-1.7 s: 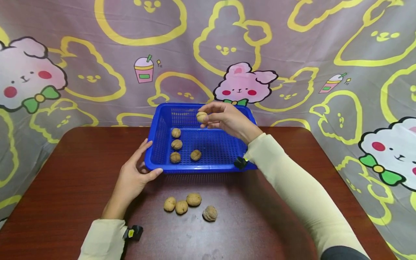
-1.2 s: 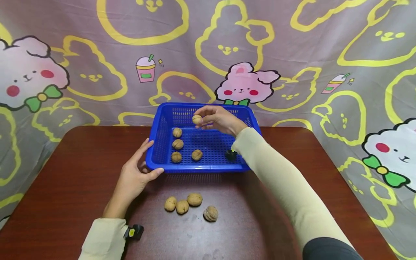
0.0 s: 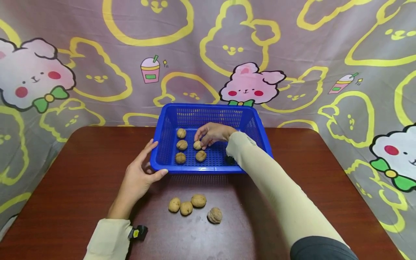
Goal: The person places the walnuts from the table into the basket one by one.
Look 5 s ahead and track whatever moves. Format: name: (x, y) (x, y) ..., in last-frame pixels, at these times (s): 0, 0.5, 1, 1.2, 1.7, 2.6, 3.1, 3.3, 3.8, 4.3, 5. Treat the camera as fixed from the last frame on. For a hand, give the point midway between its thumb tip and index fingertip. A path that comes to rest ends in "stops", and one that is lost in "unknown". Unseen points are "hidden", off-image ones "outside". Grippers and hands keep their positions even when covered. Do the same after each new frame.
grayish wrinkled walnut: (215, 215) (215, 215) (215, 215) (215, 215) (215, 215) (214, 215) (214, 215) (217, 209) (217, 169) (216, 133) (205, 120)
right hand: (197, 144) (197, 143) (200, 130) (204, 137) (219, 196) (213, 216) (214, 216) (215, 211) (216, 169) (216, 131) (205, 118)

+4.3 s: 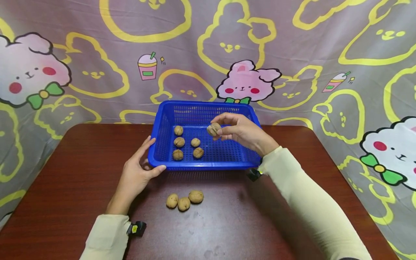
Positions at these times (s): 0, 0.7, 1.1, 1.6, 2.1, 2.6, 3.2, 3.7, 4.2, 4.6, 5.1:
grayish wrinkled walnut: (214, 130) (202, 118) (199, 124) (195, 129) stops
right hand: (213, 128) (202, 115) (198, 122) (194, 127) (195, 126) (210, 121) (225, 148) (215, 191) (202, 197) (195, 198) (195, 200)

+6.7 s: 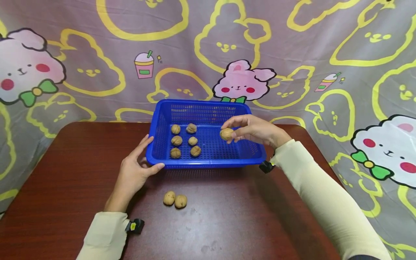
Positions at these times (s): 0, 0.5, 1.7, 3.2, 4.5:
oval tan walnut: (227, 134) (214, 126) (212, 147) stops
right hand: (226, 133) (214, 125) (211, 147) (209, 146) (179, 201)

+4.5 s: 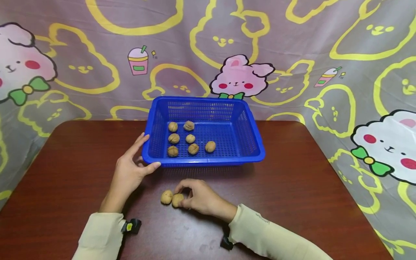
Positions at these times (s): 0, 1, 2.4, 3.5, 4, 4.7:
tan walnut: (178, 200) (203, 187) (210, 122) (208, 136) stops
right hand: (177, 201) (202, 187) (208, 121) (209, 133) (206, 122) (184, 176)

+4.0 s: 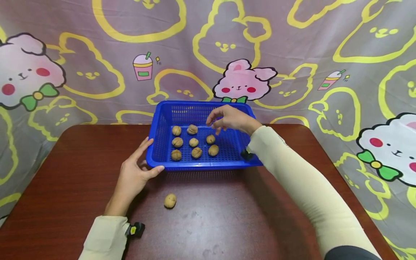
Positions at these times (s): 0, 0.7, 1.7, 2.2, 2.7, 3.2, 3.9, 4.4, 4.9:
tan walnut: (170, 201) (170, 201) (170, 203) (174, 206) (196, 183) (216, 125) (215, 119) (209, 126) (208, 130)
right hand: (209, 126) (187, 180) (168, 206) (171, 211) (195, 185) (215, 125) (214, 118) (207, 124) (207, 128)

